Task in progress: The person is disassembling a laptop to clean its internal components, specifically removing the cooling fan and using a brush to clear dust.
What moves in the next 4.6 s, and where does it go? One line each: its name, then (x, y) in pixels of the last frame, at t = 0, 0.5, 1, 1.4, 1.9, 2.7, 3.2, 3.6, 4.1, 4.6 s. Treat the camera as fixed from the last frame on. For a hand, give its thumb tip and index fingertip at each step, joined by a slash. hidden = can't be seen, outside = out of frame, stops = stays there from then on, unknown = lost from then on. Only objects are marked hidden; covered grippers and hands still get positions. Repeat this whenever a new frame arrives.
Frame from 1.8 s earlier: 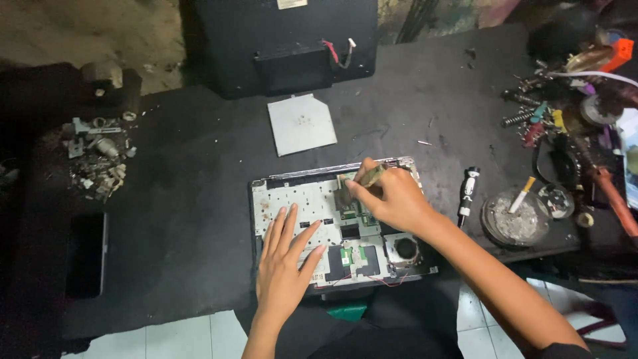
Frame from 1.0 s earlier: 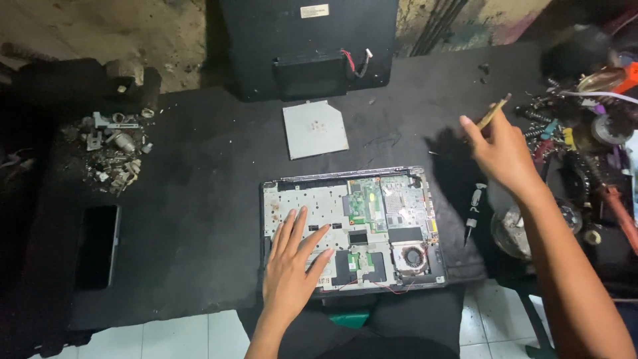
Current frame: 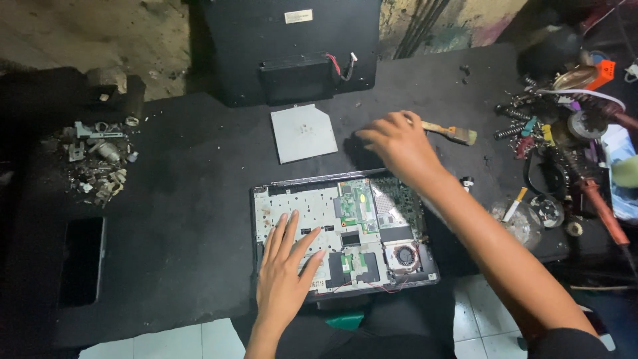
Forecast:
right hand: (371, 147)/(362, 134) (372, 185)/(368, 190) (390, 232)/(386, 224) (386, 232)/(383, 223) (385, 233)/(382, 225) (381, 231)/(380, 227) (382, 230)/(383, 229) (388, 237)/(401, 211) (394, 193)/(392, 189) (389, 190)/(388, 186)

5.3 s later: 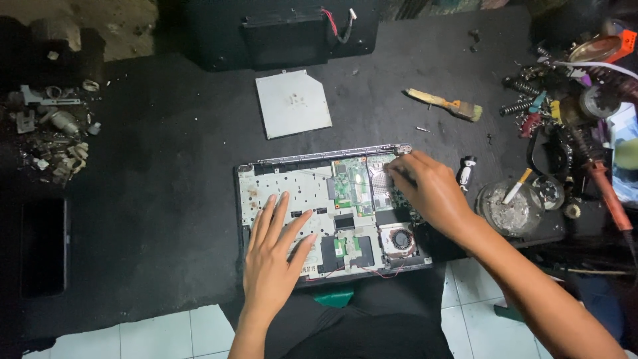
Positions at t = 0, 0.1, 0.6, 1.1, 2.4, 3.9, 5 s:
thin black and white antenna wire: (336, 179) (336, 179) (340, 183) (339, 187) (338, 192) (335, 190) (377, 186)
left hand: (313, 239)/(311, 210) (313, 239)/(311, 211) (313, 239)/(311, 210) (313, 239)/(311, 211) (312, 241)/(313, 212) (383, 227)/(373, 189) (386, 211)/(370, 180)
right hand: (392, 175)/(391, 171) (394, 176)/(392, 170) (398, 181)/(397, 163) (397, 176)/(396, 162) (396, 185)/(395, 189) (382, 178)/(387, 176) (400, 182)/(398, 175)

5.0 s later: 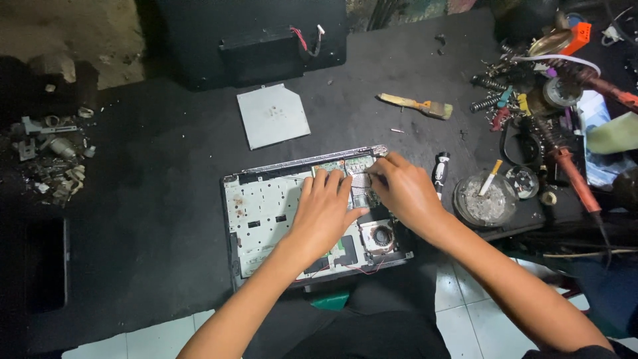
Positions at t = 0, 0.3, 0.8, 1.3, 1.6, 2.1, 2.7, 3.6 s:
left hand: (364, 209)/(348, 181) (361, 211)/(348, 181) (359, 199)/(358, 193) (361, 196)/(362, 195) (362, 196)/(360, 194) stops
right hand: (377, 181)/(375, 174) (381, 189)/(376, 184) (399, 198)/(386, 195) (401, 193)/(382, 189) (403, 191)/(381, 190) (404, 190)/(384, 190) (405, 187)/(378, 191) (419, 195)/(379, 189)

